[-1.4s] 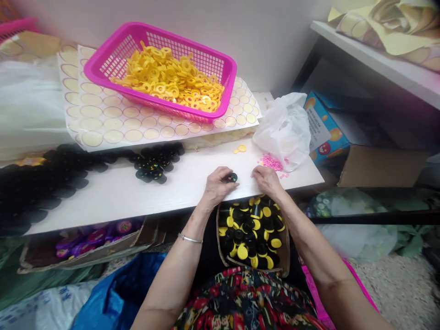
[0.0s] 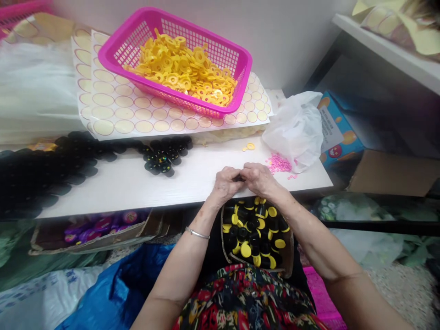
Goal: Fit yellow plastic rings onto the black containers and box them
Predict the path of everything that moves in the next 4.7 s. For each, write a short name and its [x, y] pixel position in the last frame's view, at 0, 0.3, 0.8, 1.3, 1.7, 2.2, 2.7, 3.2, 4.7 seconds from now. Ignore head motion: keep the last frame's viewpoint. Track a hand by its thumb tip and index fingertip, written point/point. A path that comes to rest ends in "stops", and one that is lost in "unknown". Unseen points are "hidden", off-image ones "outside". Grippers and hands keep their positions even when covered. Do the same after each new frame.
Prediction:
black container: [238, 178] [239, 178] [238, 178] [241, 176] [242, 177] [247, 178] [247, 178] [244, 179] [262, 209]
yellow plastic ring: [250, 147] [250, 147] [250, 147] [249, 146] [254, 154] [250, 197] [250, 192] [244, 175] [264, 209]
left hand: [246, 182]/[245, 181] [245, 182]/[245, 180] [247, 182]/[245, 179] [245, 184]/[243, 176] [247, 187]/[243, 171] [254, 197]/[251, 207] [246, 191]/[244, 189] [239, 172]/[239, 174] [266, 219]/[263, 202]
right hand: [246, 177]/[242, 180] [244, 175]/[241, 179] [244, 177]/[242, 179] [253, 147]/[251, 146] [257, 154]/[256, 152] [256, 210]/[248, 207] [249, 196]/[247, 192] [242, 178]/[244, 179] [265, 188]/[259, 198]

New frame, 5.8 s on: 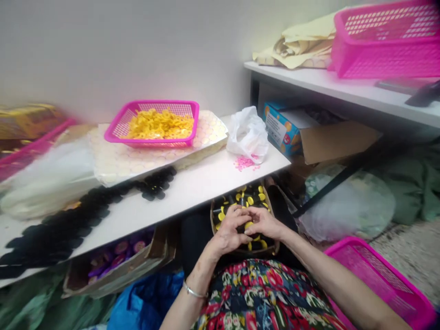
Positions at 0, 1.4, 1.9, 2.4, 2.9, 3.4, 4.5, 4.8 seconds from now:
white plastic bag: [247, 135] [238, 125] [240, 122] [240, 122] [243, 124] [249, 130] stops
cluster of black containers: [156, 183] [156, 183] [153, 185] [164, 179] [177, 177] [187, 174] stops
black container: hidden hidden hidden hidden hidden hidden [192, 190] [225, 179]
left hand: [253, 236]/[253, 221] [117, 192]/[124, 196] [128, 180]/[134, 182] [145, 173]/[148, 176] [158, 170]/[165, 173] [168, 169]/[175, 173] [200, 189]/[192, 187] [230, 181]/[224, 176]
right hand: [246, 231]/[239, 213] [251, 129]/[252, 126] [254, 120]/[252, 118] [256, 115]/[255, 116] [258, 126]/[256, 127] unknown

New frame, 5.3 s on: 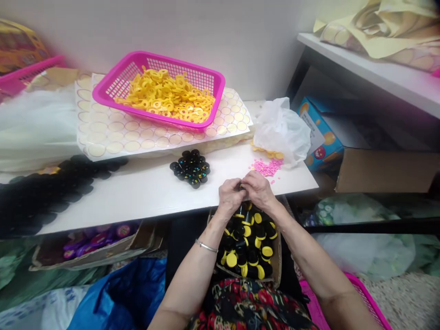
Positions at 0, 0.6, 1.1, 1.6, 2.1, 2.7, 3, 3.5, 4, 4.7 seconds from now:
right hand: [244, 184]/[241, 187] [246, 184]/[243, 187] [247, 185]/[243, 188] [250, 182]/[249, 182] [277, 181]/[273, 182] [280, 183]/[275, 186] [279, 180]/[275, 182] [283, 180]/[278, 181] [281, 181]/[278, 183] [266, 179]/[263, 182]

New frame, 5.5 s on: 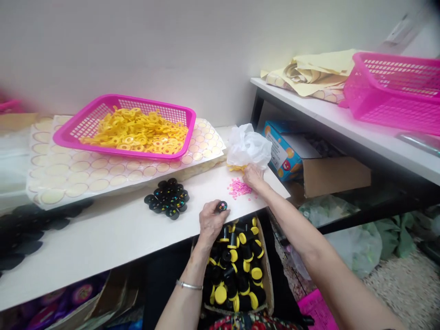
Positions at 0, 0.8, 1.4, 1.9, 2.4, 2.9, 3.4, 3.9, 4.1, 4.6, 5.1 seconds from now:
black container: [222, 206] [223, 209] [224, 209] [226, 208] [225, 211] [219, 206] [229, 229] [237, 248] [241, 252] [252, 262] [261, 271]
yellow plastic ring: hidden [228, 196] [223, 206] [226, 205] [225, 207] [217, 201] [230, 226] [238, 250] [242, 253] [245, 297] [265, 282]
left hand: [227, 210]/[223, 202] [222, 200]/[221, 196] [217, 201]/[217, 205] [224, 203]/[225, 206] [225, 200]/[224, 203] [224, 204]/[218, 200] [235, 238]/[232, 221] [243, 264]/[244, 248] [247, 268]/[248, 252] [250, 310]/[252, 290] [197, 239]/[193, 233]
right hand: [247, 174]/[245, 174] [232, 197]/[238, 197] [225, 211]/[223, 207] [223, 209]/[222, 206] [225, 199]/[224, 203] [224, 200]/[224, 205] [233, 209]/[233, 221] [241, 256]/[237, 244] [243, 267]/[238, 245] [246, 316]/[230, 295] [261, 285]/[255, 263]

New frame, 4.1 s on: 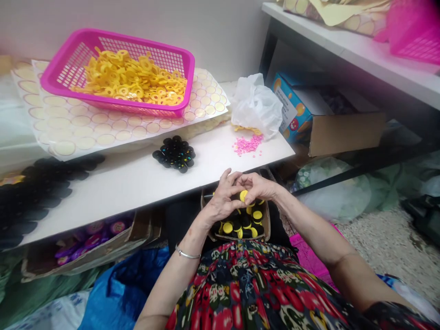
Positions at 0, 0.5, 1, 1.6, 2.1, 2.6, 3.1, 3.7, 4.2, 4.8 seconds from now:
black container: [243, 194] [252, 203] [260, 211] hidden hidden hidden hidden hidden hidden hidden
yellow plastic ring: [244, 195] [246, 225] [263, 217] hidden hidden hidden hidden hidden hidden hidden
black container: hidden hidden hidden [175, 169] [211, 165] [227, 158] stops
left hand: [248, 206]/[249, 194] [250, 233]/[252, 222] [203, 186]/[199, 181] [186, 167]/[176, 166] [215, 168]/[211, 164] [231, 162]/[228, 160] [228, 163]/[228, 161] [229, 163]/[227, 158] [229, 164]/[227, 158] [222, 162]/[220, 153]
right hand: [246, 203]/[241, 190] [247, 235]/[234, 224] [259, 220]/[255, 205] [252, 228]/[243, 216] [262, 153]/[259, 155] [237, 152]/[236, 156] [229, 156]/[228, 161] [261, 147]/[259, 149] [256, 132]/[254, 131] [251, 131]/[251, 129]

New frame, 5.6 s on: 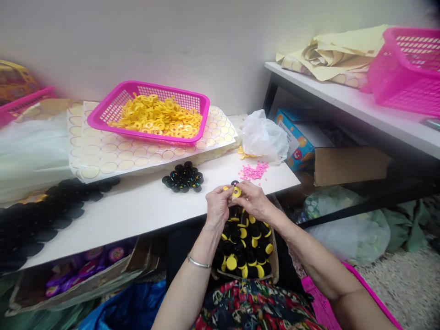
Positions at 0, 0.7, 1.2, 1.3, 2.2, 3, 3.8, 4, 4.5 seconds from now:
black container: [234, 184] [235, 186] [236, 188] [236, 188] [235, 189] [246, 206] hidden hidden hidden
yellow plastic ring: [235, 192] [234, 183] [235, 184] [235, 185] [234, 186] [247, 202] [289, 272] [290, 276] [287, 278]
left hand: [236, 189]/[233, 188] [229, 178]/[228, 183] [237, 178]/[235, 185] [237, 178]/[234, 186] [233, 177]/[230, 188] [255, 212]/[252, 202] [298, 296]/[299, 269] [298, 303]/[301, 270] [289, 297]/[292, 274]
right hand: [237, 197]/[235, 195] [236, 187]/[238, 186] [235, 178]/[236, 183] [235, 178]/[235, 183] [235, 176]/[236, 184] [253, 199]/[253, 203] [295, 292]/[275, 259] [292, 292]/[276, 262] [290, 294]/[274, 263]

